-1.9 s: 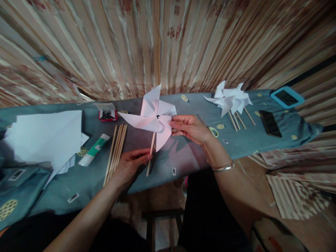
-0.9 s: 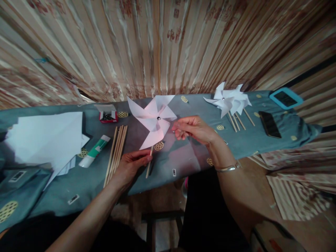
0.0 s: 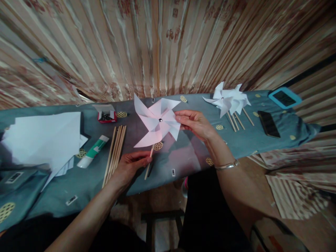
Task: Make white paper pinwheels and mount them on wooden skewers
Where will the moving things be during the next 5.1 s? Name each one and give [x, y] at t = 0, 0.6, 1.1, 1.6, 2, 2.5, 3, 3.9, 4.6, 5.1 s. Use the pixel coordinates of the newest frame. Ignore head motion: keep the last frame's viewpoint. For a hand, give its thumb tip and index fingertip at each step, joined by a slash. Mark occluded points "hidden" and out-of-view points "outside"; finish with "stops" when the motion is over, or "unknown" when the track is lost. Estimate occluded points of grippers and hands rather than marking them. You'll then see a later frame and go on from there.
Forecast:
right hand: [174, 118]/[173, 115] [174, 122]/[172, 117] [171, 124]/[171, 120] [167, 128]/[168, 125] [164, 130]/[166, 130] [179, 116]/[181, 122] [178, 113]/[177, 109] [176, 119]/[176, 114] [173, 123]/[172, 118] [170, 126]/[168, 120]

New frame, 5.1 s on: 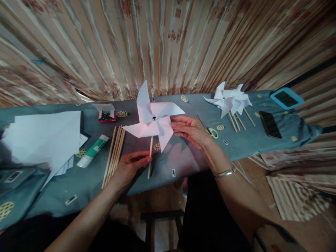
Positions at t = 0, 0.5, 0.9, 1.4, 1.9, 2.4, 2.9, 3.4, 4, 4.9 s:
white paper pinwheel on a wooden skewer: [154, 120] [151, 120] [150, 119] [156, 121] [160, 124] [158, 124] [157, 123] [155, 122] [151, 121] [136, 109]
left hand: [154, 158]/[152, 154] [153, 157]/[151, 153] [152, 157]/[150, 153] [154, 160]/[152, 155] [155, 162]/[154, 157] [155, 162]/[152, 157] [155, 161]/[152, 156] [155, 160]/[152, 155] [154, 159]/[151, 155] [148, 155]/[146, 148]
right hand: [170, 125]/[169, 120] [164, 130]/[162, 125] [160, 133]/[161, 136] [190, 107]/[189, 103] [176, 119]/[174, 110] [175, 121]/[172, 113] [173, 123]/[171, 115] [169, 128]/[167, 121] [162, 130]/[159, 126] [147, 160]/[152, 162]

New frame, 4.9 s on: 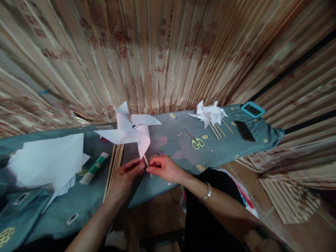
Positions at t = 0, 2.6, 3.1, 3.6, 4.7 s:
white paper pinwheel on a wooden skewer: [134, 129] [200, 115] stops
square white paper sheet: [55, 159] [55, 159] [55, 159] [55, 159] [116, 145]
left hand: [146, 165]/[144, 160] outside/[197, 229] [140, 200]/[147, 201] [156, 202]/[159, 206] [159, 205]/[163, 203]

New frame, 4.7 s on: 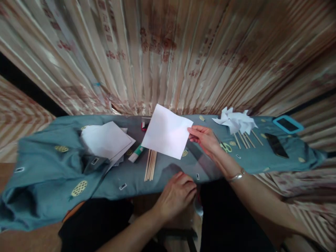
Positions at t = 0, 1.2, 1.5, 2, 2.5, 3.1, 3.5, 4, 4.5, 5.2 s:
square white paper sheet: [167, 132] [192, 157] [190, 156] [186, 154] [182, 153] [181, 153] [181, 153] [180, 153] [181, 153] [185, 155]
left hand: [196, 191]/[199, 190] [190, 171]/[191, 168] [187, 169]/[186, 167] [187, 175]/[195, 165] [190, 185]/[191, 167] [189, 185]/[190, 166] [188, 185]/[189, 167] [188, 185]/[189, 167] [190, 187]/[188, 166] [176, 193]/[181, 173]
right hand: [186, 129]/[188, 131] [205, 168]/[198, 168] [200, 162]/[199, 165] [193, 153]/[192, 155] [189, 149]/[188, 151] [188, 149]/[189, 151] [188, 148]/[189, 151] [188, 148]/[189, 150] [188, 157]/[191, 143] [206, 155]/[204, 146]

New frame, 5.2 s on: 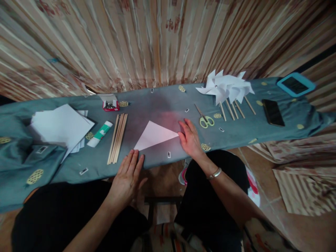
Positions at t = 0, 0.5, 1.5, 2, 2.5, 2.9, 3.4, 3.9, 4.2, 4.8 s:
square white paper sheet: [154, 135] [154, 135] [155, 135] [169, 145] [169, 143] [166, 138] [164, 134] stops
left hand: [144, 174]/[144, 155] [146, 171]/[141, 153] [156, 152]/[160, 151] [162, 156]/[168, 156] [156, 157]/[166, 153] [157, 152]/[159, 151] [166, 153]/[174, 143] [174, 159]/[172, 140] unknown
right hand: [180, 132]/[179, 123] [170, 137]/[169, 130] [166, 156]/[162, 153] [183, 143]/[175, 141] [184, 153]/[177, 150] [182, 141]/[179, 143] [177, 132]/[177, 136] stops

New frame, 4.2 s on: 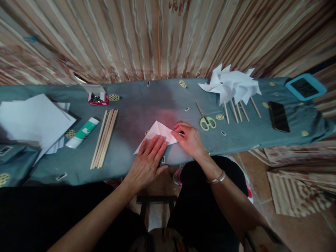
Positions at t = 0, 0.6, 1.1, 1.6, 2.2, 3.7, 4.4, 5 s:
square white paper sheet: [159, 133] [159, 133] [160, 133] [162, 135] [160, 138] [147, 135] [148, 123] [144, 116]
right hand: [172, 132]/[174, 135] [172, 132]/[174, 135] [169, 143]/[173, 128] [179, 140]/[182, 125] [189, 138]/[188, 127] [175, 131]/[173, 125] [174, 125]/[175, 116] [203, 125]/[203, 122]

